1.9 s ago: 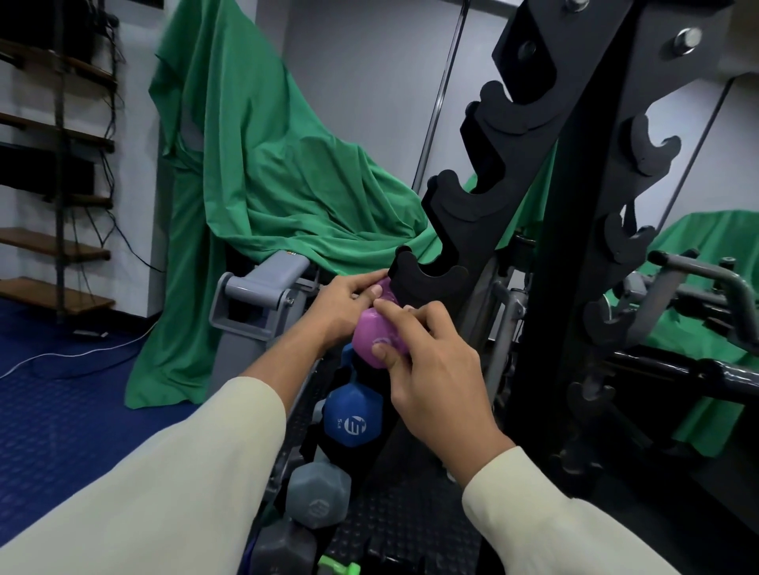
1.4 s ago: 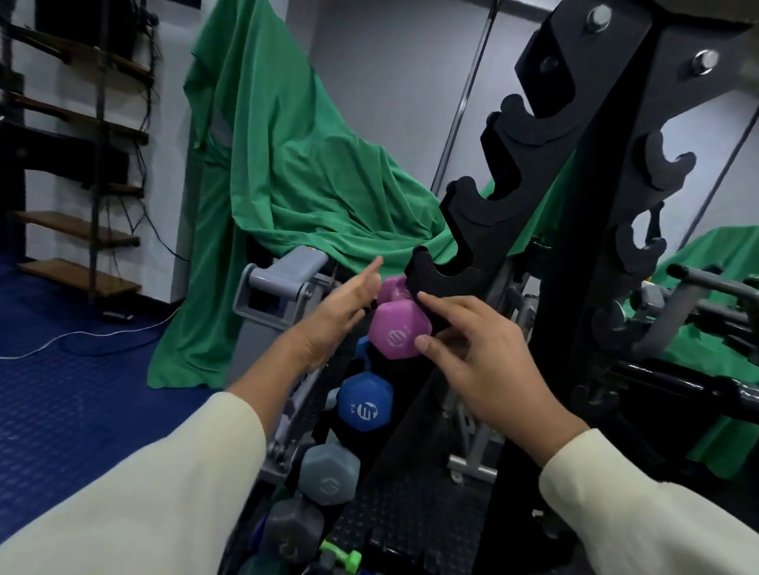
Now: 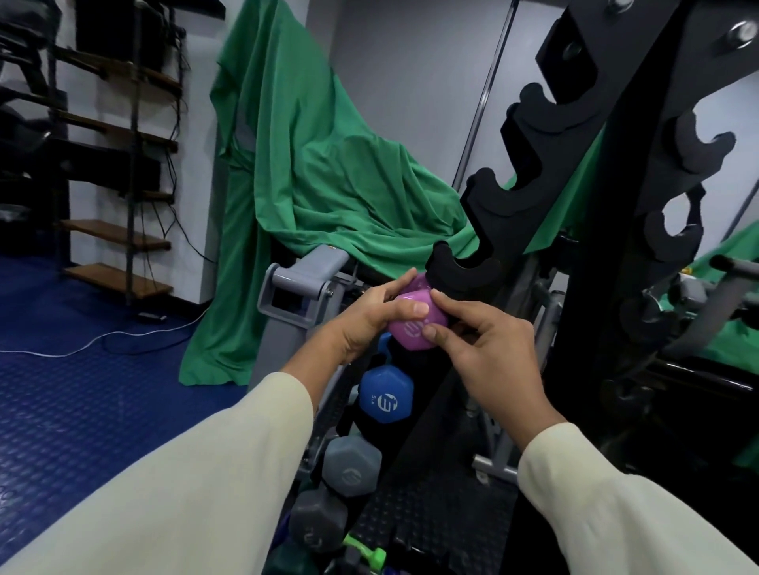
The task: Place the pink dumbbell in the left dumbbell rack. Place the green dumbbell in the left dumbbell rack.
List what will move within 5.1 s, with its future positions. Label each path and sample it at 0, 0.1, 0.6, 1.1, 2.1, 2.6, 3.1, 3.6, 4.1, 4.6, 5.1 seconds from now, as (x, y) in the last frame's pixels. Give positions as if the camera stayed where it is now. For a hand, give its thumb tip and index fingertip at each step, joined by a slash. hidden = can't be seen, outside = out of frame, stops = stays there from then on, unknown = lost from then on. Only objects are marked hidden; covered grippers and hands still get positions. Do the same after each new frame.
left hand: (426, 318)/(417, 279) (426, 318)/(418, 280) (389, 347)/(404, 296) (376, 367)/(397, 296) outside/(426, 533) outside outside outside outside outside outside
right hand: (426, 328)/(435, 289) (429, 331)/(436, 291) (432, 340)/(444, 296) (433, 340)/(444, 297) outside/(463, 567) outside outside outside outside outside outside

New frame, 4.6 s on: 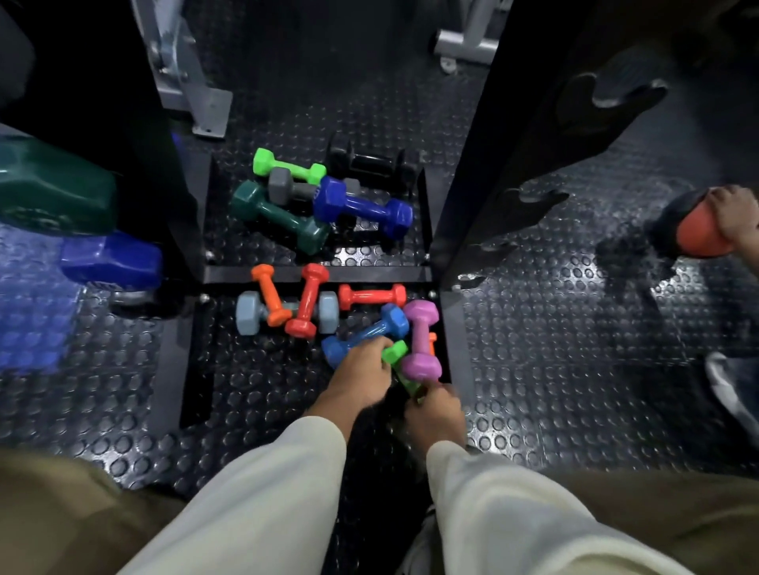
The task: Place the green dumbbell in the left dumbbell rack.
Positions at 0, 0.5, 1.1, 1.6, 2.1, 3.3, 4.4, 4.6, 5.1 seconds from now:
bright green dumbbell: (404, 370) (417, 379) (380, 401) (338, 362) hidden hidden hidden hidden hidden
left hand: (385, 365)/(390, 347) (415, 386)/(406, 342) (363, 393)/(348, 375) (309, 352)/(290, 330) outside unknown
right hand: (418, 403)/(421, 397) (417, 406)/(432, 403) (404, 407)/(404, 395) (373, 371)/(378, 338) (224, 184)/outside unknown

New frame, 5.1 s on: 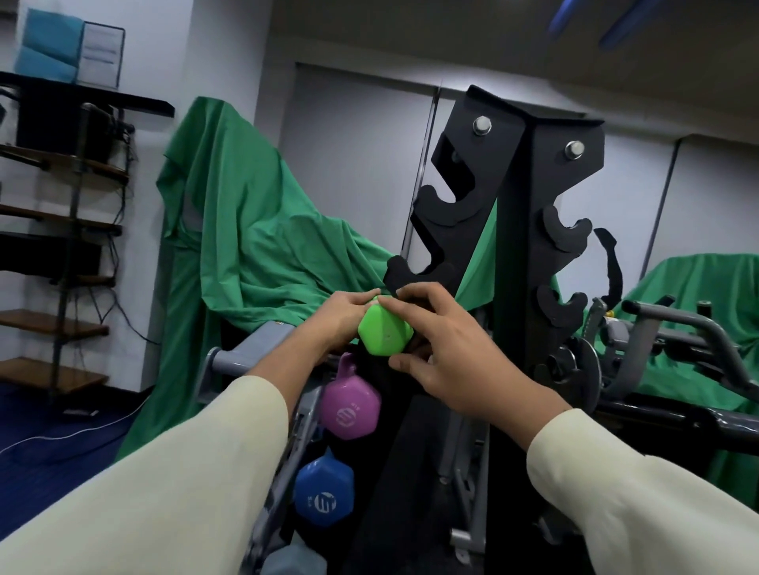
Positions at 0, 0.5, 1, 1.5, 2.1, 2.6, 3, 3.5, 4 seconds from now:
left hand: (384, 308)/(384, 295) (382, 349)/(370, 291) (349, 282)/(366, 281) (371, 264)/(384, 292) (376, 291)/(395, 311) (377, 292)/(395, 312) (374, 290)/(389, 312) (347, 325)/(353, 314) outside/(377, 538)
right hand: (391, 360)/(382, 294) (408, 358)/(393, 293) (398, 356)/(389, 300) (395, 352)/(379, 296) (402, 353)/(378, 302) (394, 354)/(380, 304) (395, 353)/(383, 301) (402, 377)/(411, 321) (421, 574)/(431, 510)

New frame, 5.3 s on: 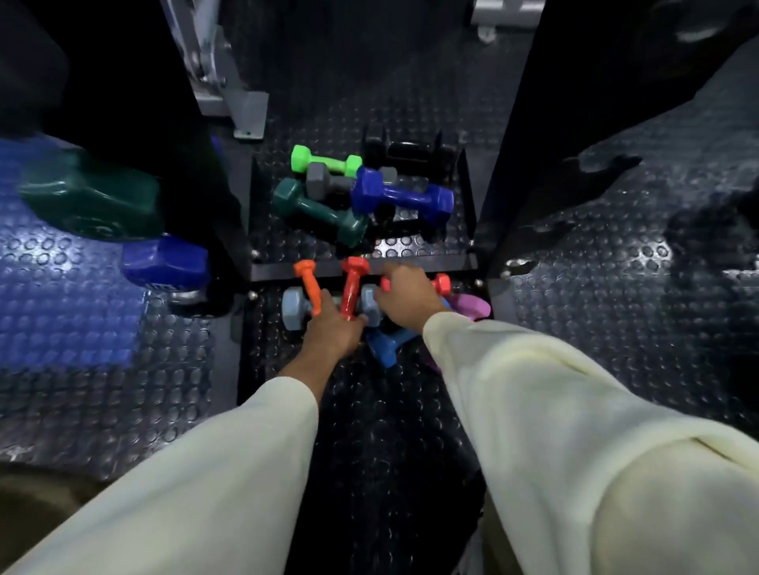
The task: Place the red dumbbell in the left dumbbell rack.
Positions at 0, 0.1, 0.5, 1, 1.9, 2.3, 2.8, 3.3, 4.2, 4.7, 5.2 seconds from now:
red dumbbell: (350, 293) (350, 291) (352, 293) (366, 257) hidden hidden hidden hidden hidden hidden hidden
left hand: (366, 318)/(331, 295) (367, 311)/(325, 284) (351, 313)/(318, 284) (354, 282)/(346, 265) unknown
right hand: (383, 293)/(381, 289) (365, 281)/(369, 274) (354, 278)/(368, 262) (390, 229)/(398, 223) unknown

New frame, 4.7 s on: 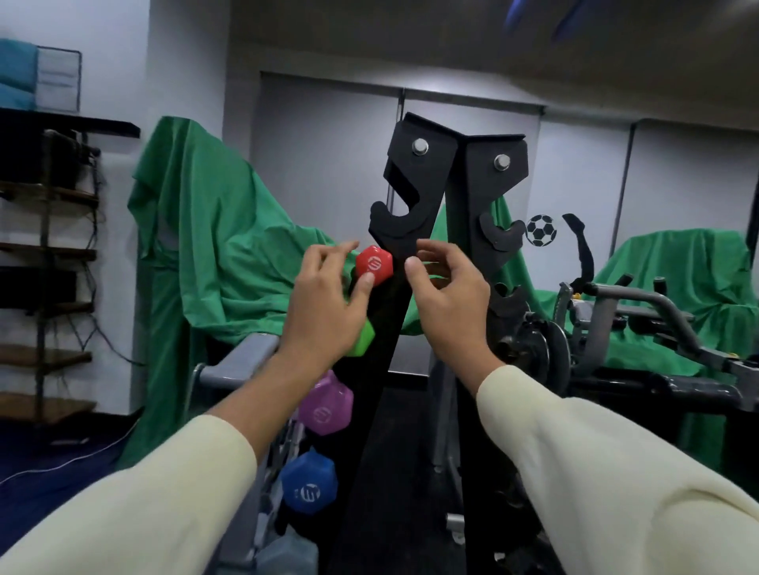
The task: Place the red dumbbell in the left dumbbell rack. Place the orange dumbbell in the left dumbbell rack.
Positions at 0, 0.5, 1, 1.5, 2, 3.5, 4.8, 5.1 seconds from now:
left hand: (369, 274)/(357, 240) (387, 279)/(371, 238) (387, 281)/(375, 237) (372, 241)/(385, 258) (383, 283)/(386, 272) (344, 432)/(339, 369) outside outside
right hand: (411, 259)/(417, 243) (413, 239)/(427, 225) (408, 237)/(424, 219) (376, 258)/(418, 240) (377, 273)/(406, 246) (401, 426)/(427, 375) outside outside

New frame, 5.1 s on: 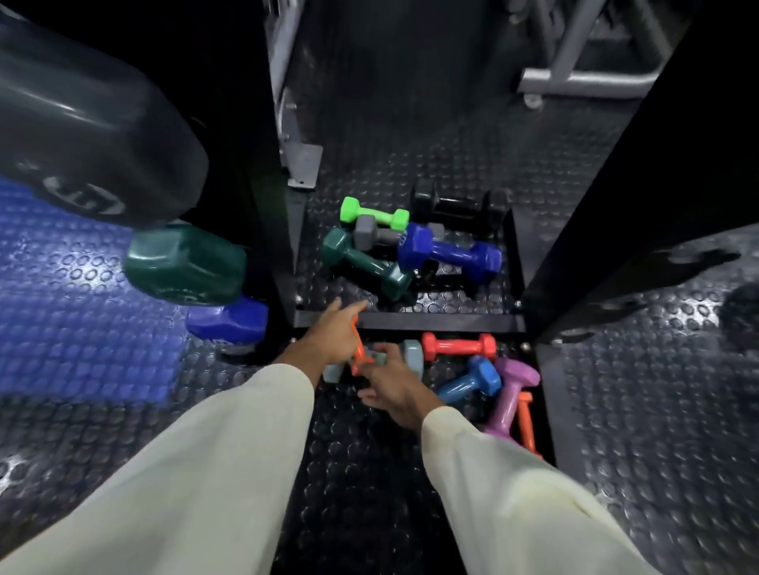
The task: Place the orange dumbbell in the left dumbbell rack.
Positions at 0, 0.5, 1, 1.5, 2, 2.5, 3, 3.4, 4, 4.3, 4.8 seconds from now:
orange dumbbell: (358, 347) (375, 322) (519, 188) hidden hidden hidden hidden hidden hidden hidden hidden
left hand: (347, 339)/(361, 302) (351, 312)/(351, 292) (405, 207)/(387, 161) unknown
right hand: (357, 362)/(369, 352) (392, 330)/(393, 329) (556, 174)/(535, 164) unknown

